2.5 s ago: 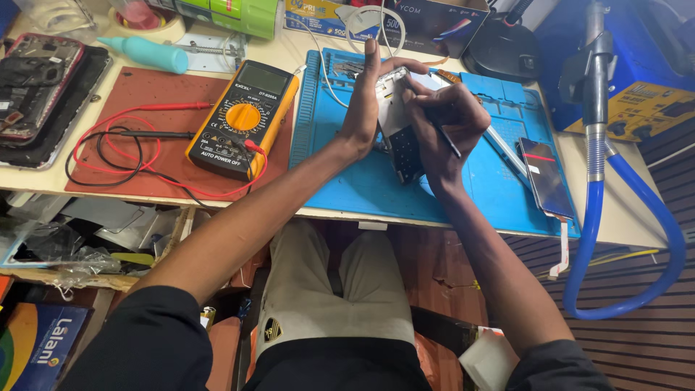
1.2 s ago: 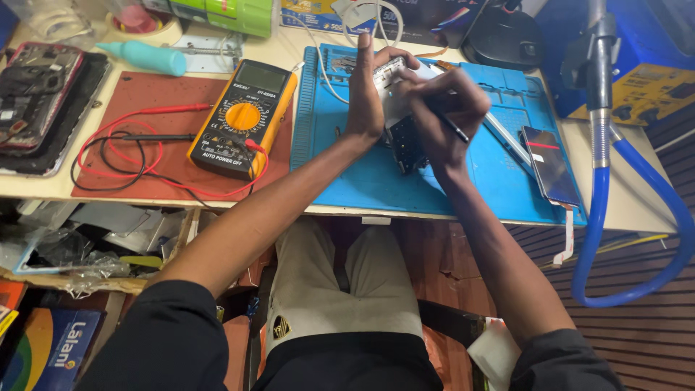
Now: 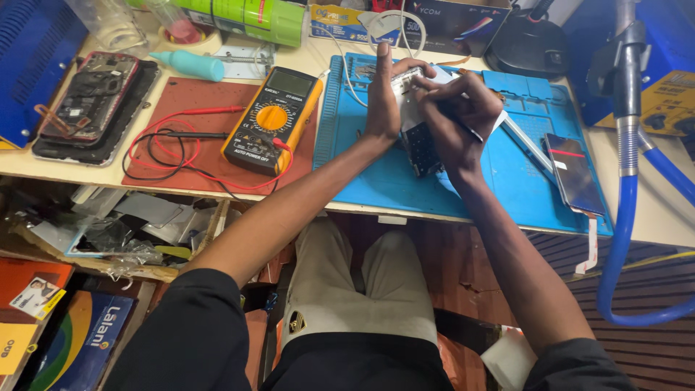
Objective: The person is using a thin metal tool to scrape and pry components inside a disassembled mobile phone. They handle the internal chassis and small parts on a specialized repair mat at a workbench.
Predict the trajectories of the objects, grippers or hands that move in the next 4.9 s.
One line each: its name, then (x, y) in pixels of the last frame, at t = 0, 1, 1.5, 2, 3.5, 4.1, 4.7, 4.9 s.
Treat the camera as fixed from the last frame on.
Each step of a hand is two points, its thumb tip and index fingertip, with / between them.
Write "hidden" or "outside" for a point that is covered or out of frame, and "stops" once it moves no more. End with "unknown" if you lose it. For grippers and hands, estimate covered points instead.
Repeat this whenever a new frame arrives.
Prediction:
thin black metal tweezers: (460, 122) (454, 124) (465, 117) (466, 103) (445, 119) (466, 79) stops
right hand: (420, 97)/(434, 101) (414, 104)/(427, 108) (427, 93)/(438, 95) (430, 81)/(444, 85) (411, 101)/(422, 101) (423, 82)/(442, 77) (422, 78)/(441, 73) (417, 82)/(437, 75)

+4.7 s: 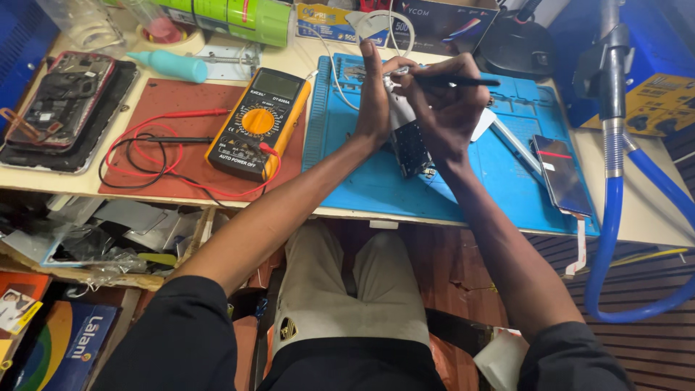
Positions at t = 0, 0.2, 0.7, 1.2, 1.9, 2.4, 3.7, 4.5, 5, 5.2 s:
thin black metal tweezers: (451, 80) (450, 84) (457, 70) (459, 71) (435, 123) (451, 111) (457, 109) (462, 110) (446, 116) (451, 116)
left hand: (361, 50)/(419, 73) (361, 57)/(418, 78) (363, 52)/(421, 72) (365, 54)/(418, 73) (377, 51)/(436, 57) (394, 72)/(428, 80) (403, 67)/(436, 59) (405, 66)/(443, 61) (401, 69)/(433, 61) (398, 64)/(437, 57)
right hand: (408, 79)/(427, 74) (403, 83)/(423, 76) (410, 77)/(433, 67) (411, 77)/(435, 68) (403, 93)/(419, 102) (417, 83)/(432, 92) (424, 91)/(437, 93) (427, 86)/(442, 93) (418, 88)/(437, 98) (419, 85)/(433, 95)

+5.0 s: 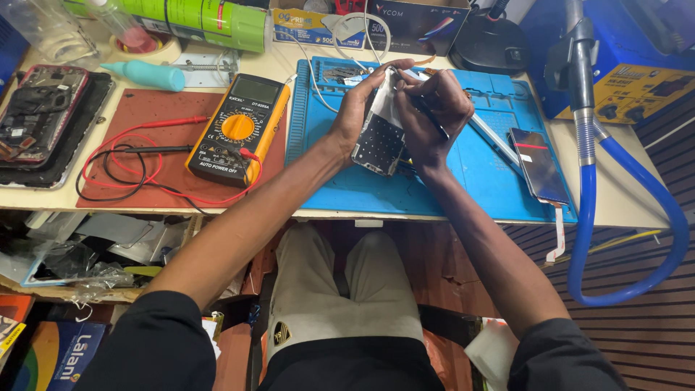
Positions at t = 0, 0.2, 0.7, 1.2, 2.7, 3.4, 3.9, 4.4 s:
thin black metal tweezers: (428, 115) (433, 115) (448, 112) (428, 118) (436, 118) (430, 121) (448, 117) (418, 123)
left hand: (381, 71)/(413, 61) (378, 65)/(416, 57) (384, 71)/(423, 61) (383, 73)/(415, 65) (381, 77)/(414, 66) (378, 80)/(408, 66) (385, 79)/(420, 74) (378, 78)/(405, 72)
right hand: (399, 88)/(418, 98) (399, 85)/(414, 95) (408, 91)/(425, 99) (399, 91)/(412, 95) (404, 92)/(418, 102) (398, 95)/(413, 101) (411, 101)/(424, 104) (392, 100)/(411, 105)

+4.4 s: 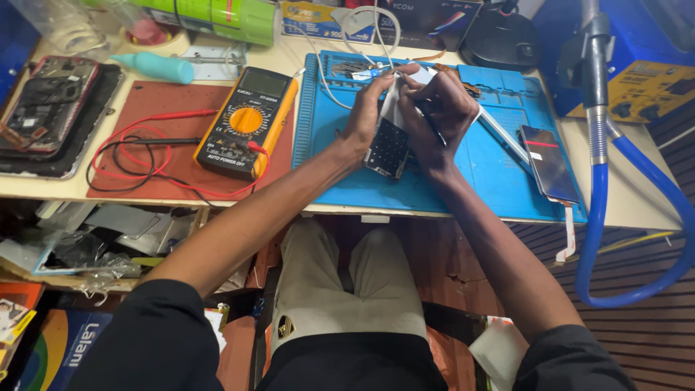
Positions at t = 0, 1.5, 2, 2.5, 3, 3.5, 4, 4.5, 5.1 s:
silver and black phone chassis: (390, 125) (384, 130) (387, 125) (383, 124) (378, 117) (383, 116) (385, 107) (388, 97) (398, 90)
thin black metal tweezers: (428, 119) (455, 113) (447, 103) (442, 98) (433, 78) (446, 85) (460, 92) (429, 122) (418, 129)
left hand: (389, 74)/(416, 68) (390, 75)/(431, 62) (398, 71)/(424, 93) (404, 70)/(424, 100) (389, 65)/(414, 81) (391, 69)/(423, 84) (384, 67)/(405, 43) (383, 63)/(405, 40) (378, 49)/(426, 51)
right hand: (402, 95)/(421, 101) (421, 94)/(433, 97) (425, 81)/(425, 71) (416, 83)/(418, 72) (410, 78)/(414, 64) (428, 70)/(435, 68) (452, 53)/(446, 63) (388, 116)/(397, 106) (375, 118)/(387, 115)

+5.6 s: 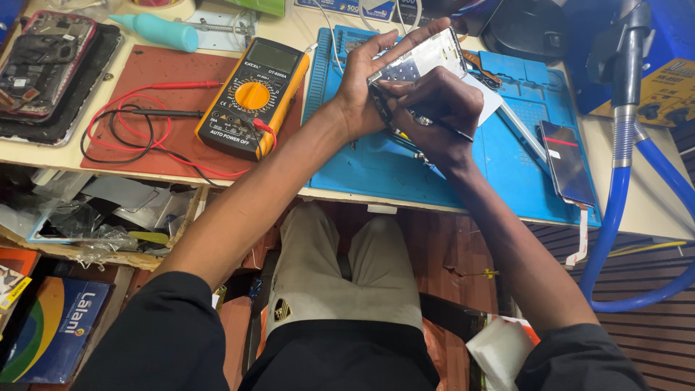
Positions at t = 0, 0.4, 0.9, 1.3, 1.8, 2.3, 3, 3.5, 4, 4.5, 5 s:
silver and black phone chassis: (418, 72) (416, 72) (417, 66) (405, 60) (402, 59) (405, 57) (411, 55) (403, 59) (398, 64) (390, 64) (385, 63)
thin black metal tweezers: (437, 121) (435, 121) (431, 129) (420, 143) (404, 147) (422, 146) (432, 134) (419, 146) (404, 151) stops
left hand: (397, 29)/(449, 13) (390, 31)/(443, 21) (385, 33)/(427, 23) (373, 39)/(411, 21) (371, 39)/(403, 21) (370, 36)/(408, 14) (373, 27)/(419, 11) (373, 39)/(407, 18) (371, 43)/(398, 22) (367, 37)/(388, 23) (368, 39)/(382, 19)
right hand: (389, 104)/(406, 104) (390, 106)/(405, 104) (387, 106)/(403, 111) (381, 114)/(389, 108) (377, 122)/(382, 121) (385, 114)/(394, 113) (392, 105)/(409, 110) (385, 111)/(395, 118) (378, 127)/(384, 121) (381, 123)/(387, 121) (383, 129)/(385, 120)

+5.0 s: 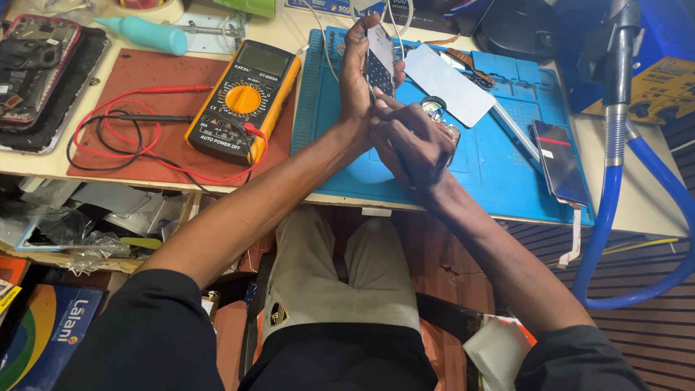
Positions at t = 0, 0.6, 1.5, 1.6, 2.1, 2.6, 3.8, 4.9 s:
silver and black phone chassis: (379, 63) (411, 57) (406, 77) (407, 74) (410, 65) (412, 67) (393, 61) (390, 62)
thin black metal tweezers: (397, 155) (413, 133) (461, 108) (460, 108) (429, 127) (434, 135) (398, 157) (397, 156)
left hand: (361, 39)/(374, 19) (373, 36)/(415, 11) (418, 51)/(419, 49) (418, 49)/(419, 51) (367, 8)/(431, 7) (350, 12)/(430, 15) (328, 30)/(391, 7) (335, 32)/(390, 10)
right hand: (377, 131)/(379, 121) (395, 98)/(406, 104) (428, 89)/(444, 81) (427, 88)/(442, 82) (395, 106)/(405, 104) (389, 110)/(403, 113) (371, 130)/(378, 129) (372, 130)/(376, 124)

